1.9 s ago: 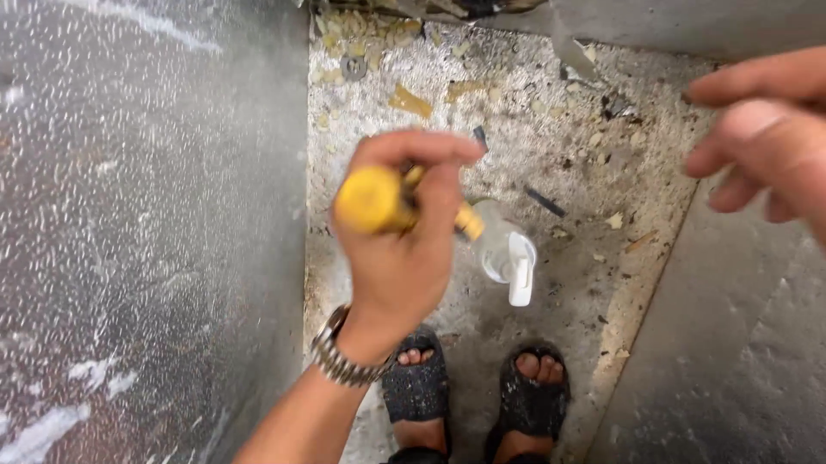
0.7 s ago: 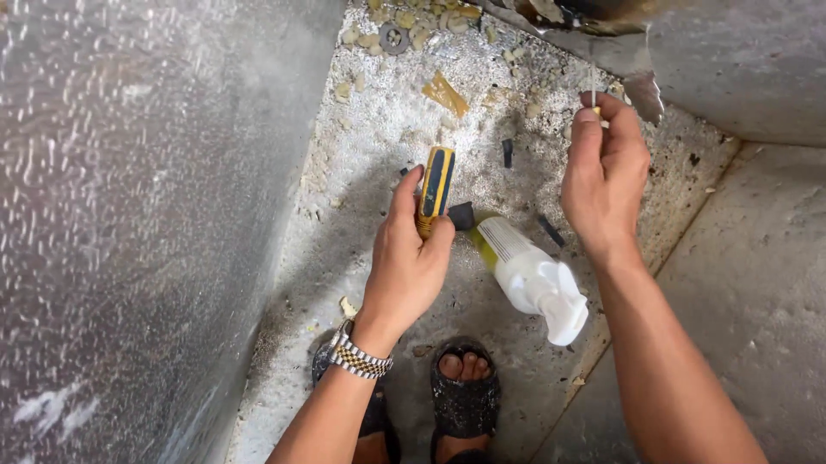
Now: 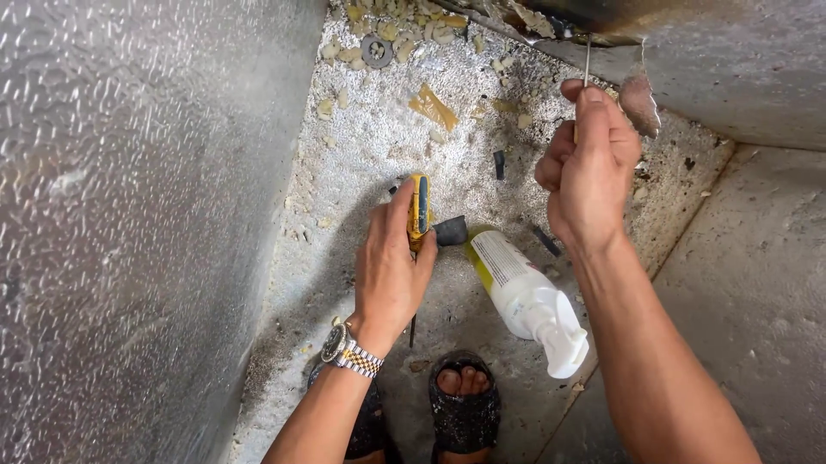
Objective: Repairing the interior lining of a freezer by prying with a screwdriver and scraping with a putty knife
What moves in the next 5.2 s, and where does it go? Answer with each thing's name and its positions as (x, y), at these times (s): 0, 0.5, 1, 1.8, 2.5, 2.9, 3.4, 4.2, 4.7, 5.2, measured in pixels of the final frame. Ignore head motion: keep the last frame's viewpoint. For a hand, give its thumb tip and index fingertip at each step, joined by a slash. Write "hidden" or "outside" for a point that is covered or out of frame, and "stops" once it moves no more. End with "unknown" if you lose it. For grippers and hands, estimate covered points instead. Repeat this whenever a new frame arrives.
large yellow-handled screwdriver: (417, 238) (430, 203) (418, 222) (494, 199) (518, 178) (565, 211) (576, 195) (569, 122) (565, 124) (563, 171)
small black and yellow screwdriver: (585, 88) (576, 64) (589, 83) (552, 206) stops
white spray bottle with red label: (521, 294) (521, 294) (521, 294) (521, 294) (531, 320) (369, 244) (353, 202) stops
left hand: (431, 232)/(409, 182) (436, 215)/(428, 159) (433, 215)/(396, 164) (490, 265)/(455, 234) (521, 320)/(506, 269) (404, 254)/(346, 189) (385, 219)/(327, 149) (564, 118)/(546, 114) (567, 145)/(563, 136) (567, 193)/(570, 177)
right hand: (590, 94)/(560, 94) (574, 65)/(551, 101) (591, 88)/(561, 90) (475, 224)/(457, 215) (501, 196)/(479, 176) (562, 224)/(568, 188) (580, 203)/(569, 179) (545, 151)/(527, 134) (536, 156)/(529, 137) (548, 204)/(538, 183)

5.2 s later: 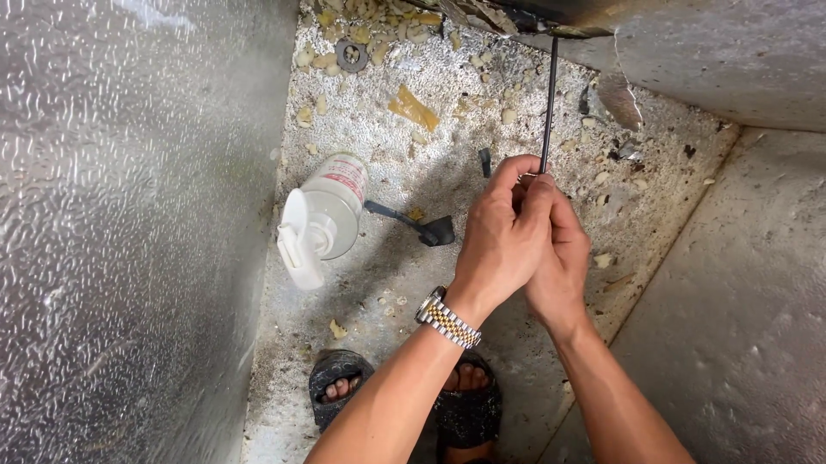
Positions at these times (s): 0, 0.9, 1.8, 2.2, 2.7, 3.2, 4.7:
large yellow-handled screwdriver: (543, 168) (542, 164) (539, 144) (533, 115) (501, 138) (530, 146) (530, 162)
left hand: (545, 191)/(550, 174) (541, 191)/(548, 171) (536, 164)/(543, 145) (519, 139)/(522, 115) (472, 129)/(472, 99) (508, 153)/(496, 113) (551, 192)/(496, 135)
right hand: (530, 202)/(521, 180) (526, 206)/(525, 173) (521, 176)/(516, 146) (506, 151)/(503, 124) (477, 147)/(475, 127) (497, 178)/(494, 178) (512, 161)/(492, 156)

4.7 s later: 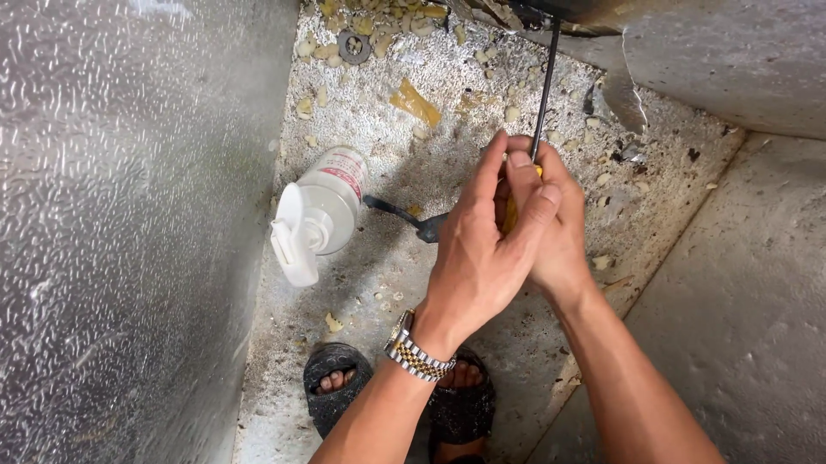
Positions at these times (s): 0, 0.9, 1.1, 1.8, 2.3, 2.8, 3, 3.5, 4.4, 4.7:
large yellow-handled screwdriver: (533, 161) (519, 203) (543, 192) (557, 169) (557, 170) (560, 147) (558, 144) (522, 130) (479, 121) (472, 113)
left hand: (553, 192)/(499, 132) (497, 212)/(489, 164) (520, 205)/(524, 164) (550, 188)/(553, 147) (578, 207)/(548, 144) (577, 187)/(554, 133) (577, 176)/(554, 118) (527, 146)/(523, 101) (464, 148)/(444, 111) (474, 176)/(435, 124)
right hand: (515, 159)/(495, 154) (503, 203)/(490, 181) (544, 201)/(530, 177) (569, 185)/(551, 165) (538, 193)/(528, 161) (544, 195)/(529, 156) (545, 178)/(533, 146) (502, 155)/(497, 125) (462, 124)/(454, 121) (450, 133)/(454, 118)

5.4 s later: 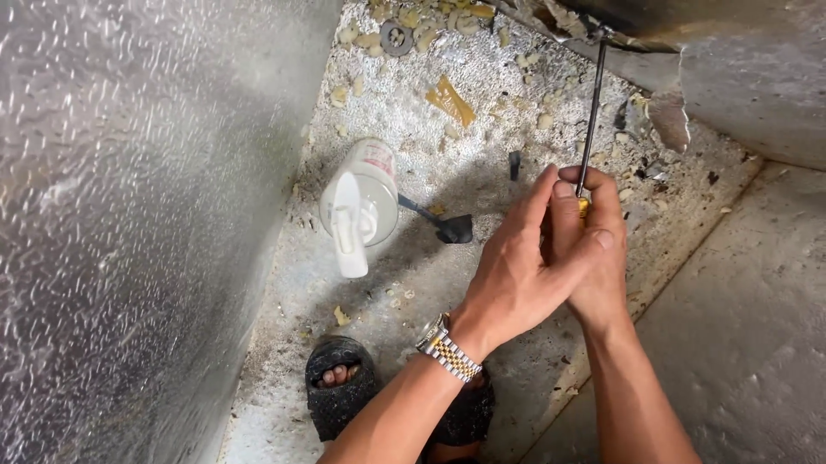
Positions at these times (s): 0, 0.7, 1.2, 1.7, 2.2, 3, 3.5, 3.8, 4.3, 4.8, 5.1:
large yellow-handled screwdriver: (580, 193) (560, 148) (557, 166) (585, 191) (589, 151) (600, 159) (595, 178) (590, 193) (577, 190) (589, 177) (605, 142)
left hand: (605, 245)/(553, 163) (547, 193)/(521, 141) (589, 240)/(530, 167) (623, 268)/(579, 168) (644, 215)/(579, 122) (666, 215)/(626, 157) (675, 245)/(578, 165) (667, 262)/(575, 170) (652, 256)/(583, 175) (647, 225)/(556, 151) (607, 152)/(625, 144)
right hand: (561, 192)/(560, 178) (543, 165)/(550, 160) (517, 207)/(549, 148) (564, 207)/(560, 168) (570, 152)/(576, 122) (579, 170)/(578, 167) (553, 191)/(554, 165) (569, 197)/(556, 174) (563, 190)/(559, 160) (588, 179)/(570, 154) (605, 169)/(575, 153)

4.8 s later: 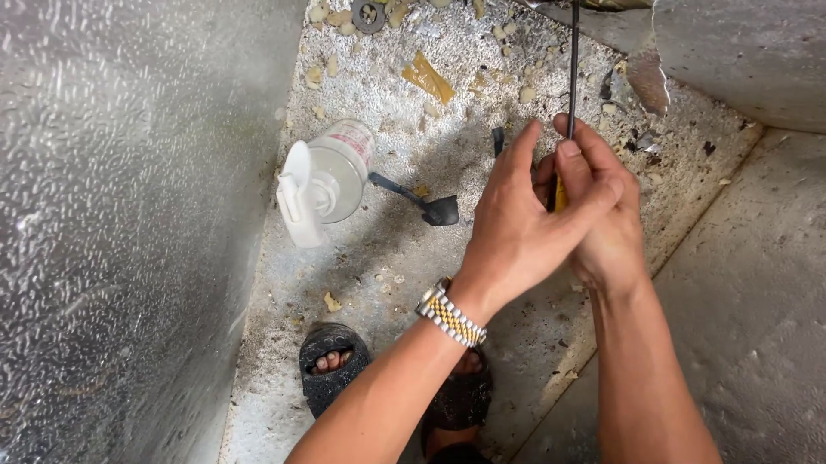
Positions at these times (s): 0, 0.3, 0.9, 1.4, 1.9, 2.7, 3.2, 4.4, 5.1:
large yellow-handled screwdriver: (568, 148) (582, 111) (583, 98) (585, 92) (576, 111) (599, 133) (615, 127) (596, 143) (569, 140)
left hand: (621, 191)/(533, 124) (585, 121)/(605, 112) (586, 101)/(603, 113) (585, 97)/(601, 128) (583, 89)/(597, 109) (595, 69)/(601, 39) (600, 60)/(613, 45) (587, 56)/(605, 31) (575, 77)/(587, 56)
right hand: (566, 150)/(548, 126) (583, 139)/(553, 125) (585, 130)/(561, 156) (587, 143)/(567, 164) (589, 141)/(553, 152) (602, 150)/(590, 189) (615, 151)/(598, 176) (583, 152)/(588, 168) (560, 151)/(553, 179)

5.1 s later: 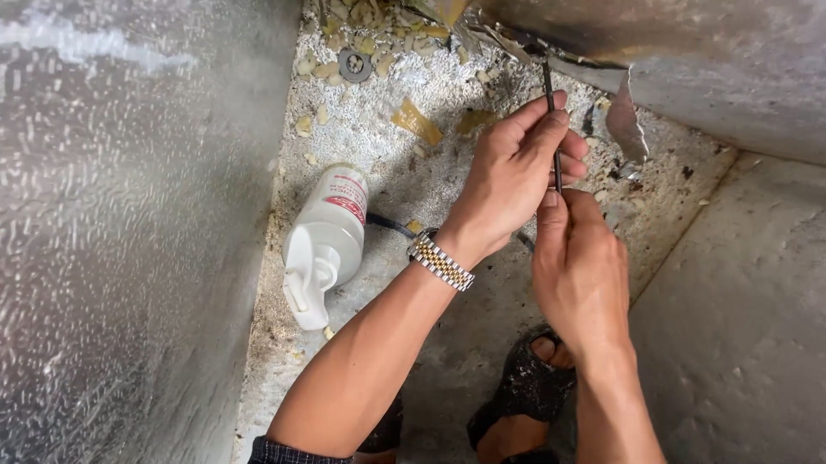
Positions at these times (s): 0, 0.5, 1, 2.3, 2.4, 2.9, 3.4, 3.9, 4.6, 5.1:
large yellow-handled screwdriver: (559, 184) (558, 188) (514, 187) (550, 214) (549, 214) (558, 214) (560, 205) (553, 191) (556, 197) (557, 189)
left hand: (562, 126)/(572, 101) (561, 108)/(584, 97) (491, 124)/(510, 116) (565, 142)/(571, 125) (563, 136)/(570, 122) (572, 135)/(578, 121) (577, 121)/(588, 104) (574, 150)/(586, 127) (574, 142)/(595, 129) (570, 127)/(600, 124)
right hand: (551, 198)/(546, 220) (544, 200)/(546, 161) (516, 197)/(499, 195) (550, 219)/(530, 206) (550, 214)/(529, 206) (557, 218)/(529, 208) (551, 212)/(538, 188) (528, 227)/(516, 225) (528, 237)/(540, 193) (533, 213)/(562, 166)

